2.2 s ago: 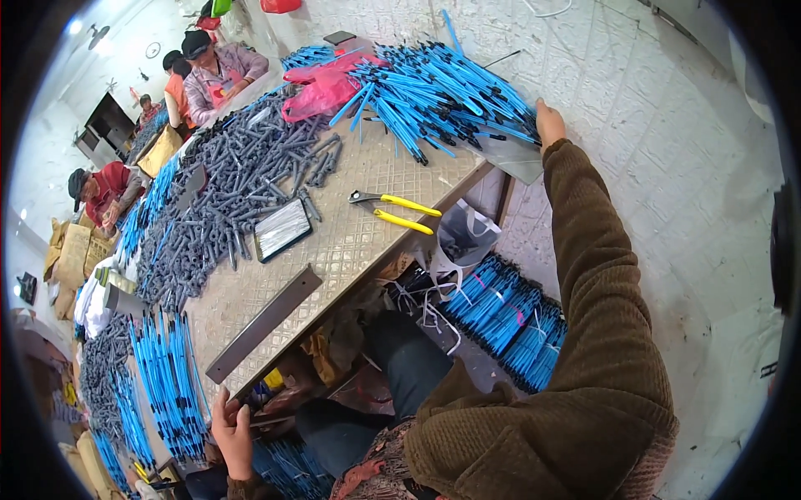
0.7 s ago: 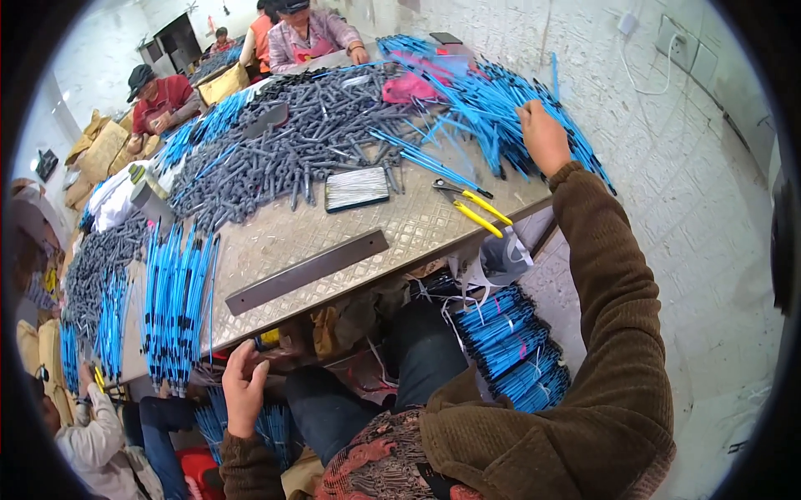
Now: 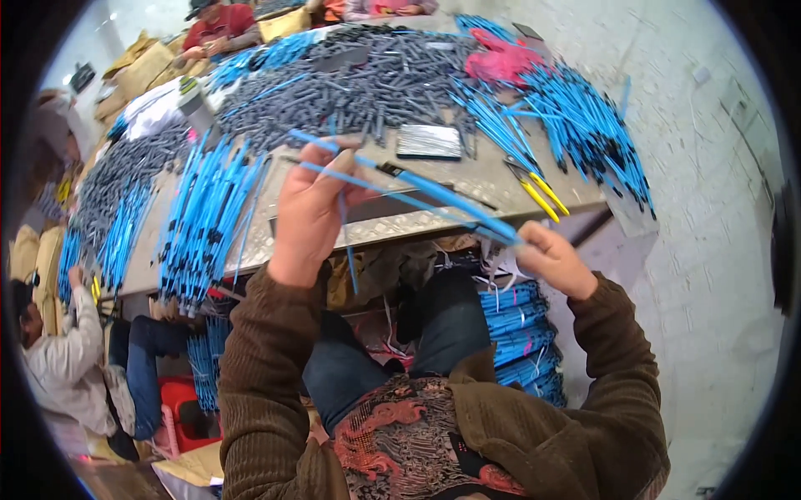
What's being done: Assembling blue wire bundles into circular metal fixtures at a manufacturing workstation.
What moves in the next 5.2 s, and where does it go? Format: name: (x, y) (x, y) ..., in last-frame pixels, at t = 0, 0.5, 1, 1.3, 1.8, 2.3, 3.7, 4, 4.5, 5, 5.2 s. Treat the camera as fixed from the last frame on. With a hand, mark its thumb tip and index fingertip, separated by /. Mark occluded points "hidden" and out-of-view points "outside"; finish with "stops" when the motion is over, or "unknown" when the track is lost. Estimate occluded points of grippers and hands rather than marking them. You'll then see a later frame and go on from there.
bundle of blue ribs with black tips: (407, 185) (395, 213) (317, 280) (330, 282) (297, 179) (345, 251) (366, 215) (364, 234) (362, 196) (382, 189) (371, 200)
left hand: (341, 160)/(350, 146) (294, 195)/(310, 199) (257, 281)/(297, 262) (296, 267)/(316, 238) (300, 165)/(302, 139) (297, 236)/(321, 223) (345, 188)/(335, 171) (339, 226)/(346, 194) (367, 147)/(367, 134) (376, 142)/(366, 132) (350, 155)/(342, 139)
right hand: (519, 246)/(520, 252) (507, 259)/(505, 276) (516, 142)/(519, 142) (529, 126)/(533, 128) (554, 189)/(548, 209) (509, 143)/(515, 144) (483, 201)/(476, 199) (528, 149)/(533, 145) (540, 186)/(542, 180) (514, 232)/(514, 221) (502, 230)/(499, 232)

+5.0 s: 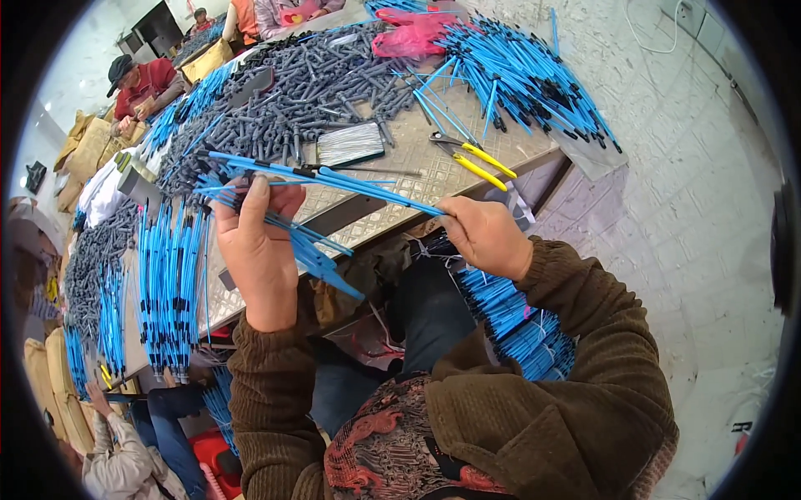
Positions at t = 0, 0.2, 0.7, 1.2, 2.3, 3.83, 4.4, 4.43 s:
bundle of blue ribs with black tips: (282, 227) (273, 243) (254, 284) (279, 235) (291, 261) (273, 279) (257, 341) (254, 339)
left hand: (259, 185)/(250, 177) (237, 208)/(228, 195) (221, 297)/(220, 258) (248, 188)/(249, 177) (265, 236)/(271, 203) (212, 286)/(231, 265) (238, 369)/(248, 353) (241, 366)/(250, 348)
right hand: (444, 221)/(441, 209) (433, 222)/(433, 223) (448, 114)/(458, 113) (419, 214)/(414, 196) (638, 137)/(636, 135) (507, 98)/(513, 87) (510, 73)/(516, 71) (512, 65)/(516, 65)

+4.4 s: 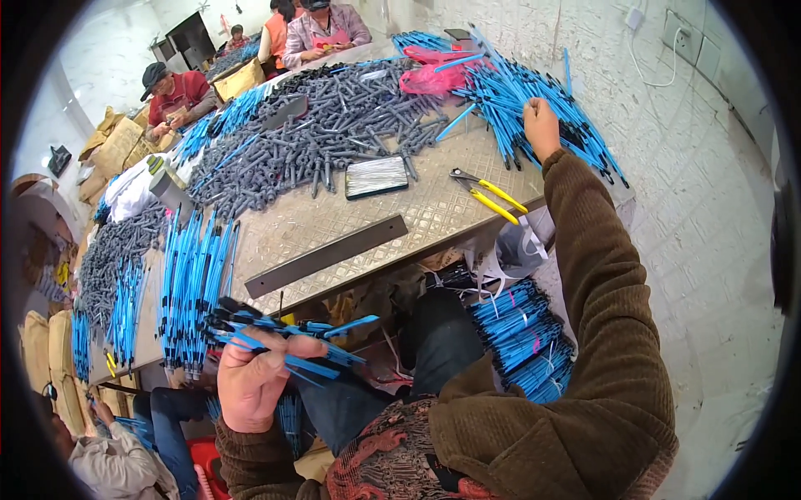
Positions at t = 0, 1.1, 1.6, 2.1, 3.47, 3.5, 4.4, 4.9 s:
bundle of blue ribs with black tips: (282, 337) (261, 314) (267, 305) (264, 323) (266, 418) (264, 418) (292, 421) (291, 417)
left hand: (266, 359)/(276, 345) (230, 293)/(226, 281) (220, 274)/(218, 272) (200, 297)/(209, 309) (201, 398)/(217, 396) (204, 403)/(220, 400) (265, 451)/(282, 439) (293, 421)/(305, 416)
right hand: (523, 106)/(527, 105) (392, 330)/(405, 319) (389, 330)/(382, 317) (374, 333)/(362, 314) (329, 389)/(313, 375) (326, 392)/(309, 377) (316, 361)/(315, 352) (301, 392)/(275, 367)

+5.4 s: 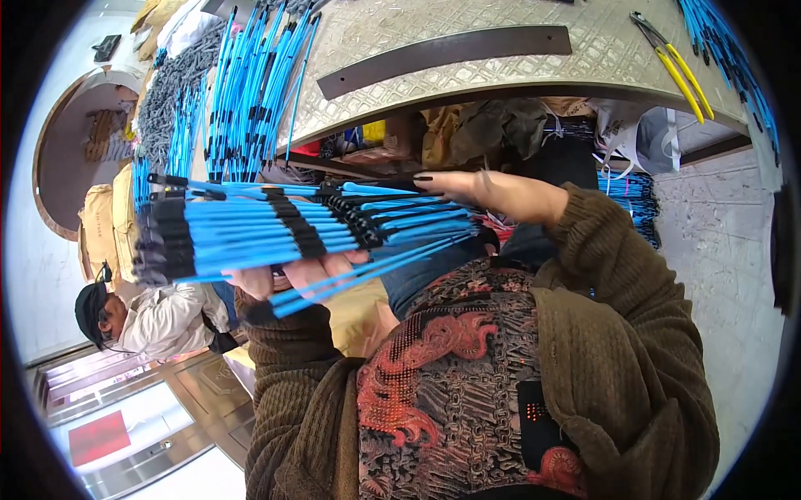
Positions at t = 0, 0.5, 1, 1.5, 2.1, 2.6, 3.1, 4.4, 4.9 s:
bundle of blue ribs with black tips: (307, 231) (316, 282) (304, 288) (292, 293) (261, 281) (296, 274) (371, 80) (403, 78) (401, 83)
thin silver wire: hidden hidden hidden hidden hidden hidden hidden outside (415, 26)
left hand: (274, 254)/(306, 270) (243, 239)/(223, 250) (223, 257)/(213, 269) (212, 268)/(210, 275) (266, 341)/(273, 347) (258, 269)/(270, 257) (385, 112)/(404, 95) (424, 94)/(433, 73) (421, 89)/(430, 72)
right hand: (464, 186)/(415, 180) (452, 302)/(407, 200) (456, 256)/(434, 177) (398, 219)/(349, 168) (445, 287)/(401, 224) (445, 299)/(368, 243) outside outside (443, 32)/(429, 17)

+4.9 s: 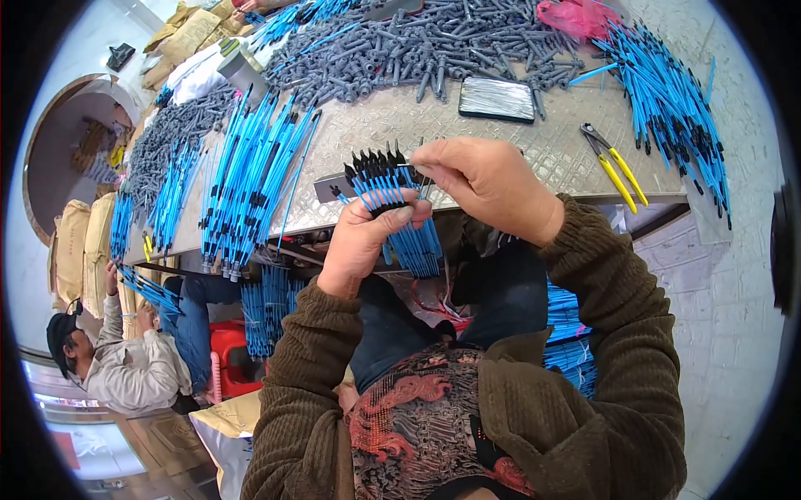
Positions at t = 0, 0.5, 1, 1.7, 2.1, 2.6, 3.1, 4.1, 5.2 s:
bundle of blue ribs with black tips: (390, 203) (393, 205) (394, 206) (396, 207) (398, 211) (399, 217) (405, 230) (398, 200) (395, 205)
thin silver wire: (411, 165) (405, 167) (394, 175) hidden hidden hidden hidden hidden hidden
right hand: (430, 173)/(422, 158) (428, 176)/(421, 163) (416, 181)/(417, 173) (410, 189)/(421, 177) (404, 194)/(416, 180) (394, 204)/(385, 185) (369, 193)/(383, 183) (486, 91)/(492, 89) (450, 180)/(432, 163)

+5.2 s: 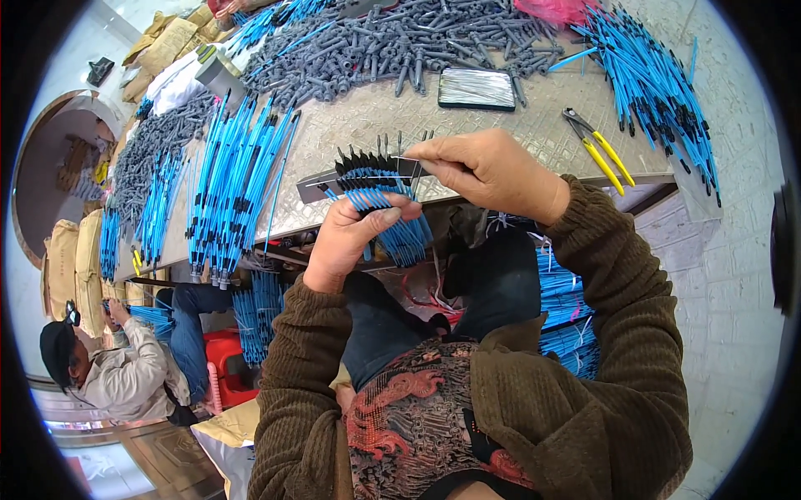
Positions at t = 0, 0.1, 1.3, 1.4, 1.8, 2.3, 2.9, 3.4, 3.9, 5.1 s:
thin silver wire: hidden hidden (368, 195) (369, 196) (380, 204) (388, 211) (397, 216) (392, 214) (390, 210) (379, 198)
thin silver wire: (400, 156) (400, 158) (383, 169) (384, 170) (383, 175) (381, 176) (379, 182) (376, 178) stops
right hand: (433, 171)/(415, 155) (434, 168)/(413, 154) (410, 185)/(393, 165) (413, 185)/(395, 161) (399, 191)/(380, 169) (403, 187)/(381, 161) (401, 194)/(366, 173) (398, 190)/(371, 175) (393, 185)/(380, 167) (350, 171)/(353, 160)

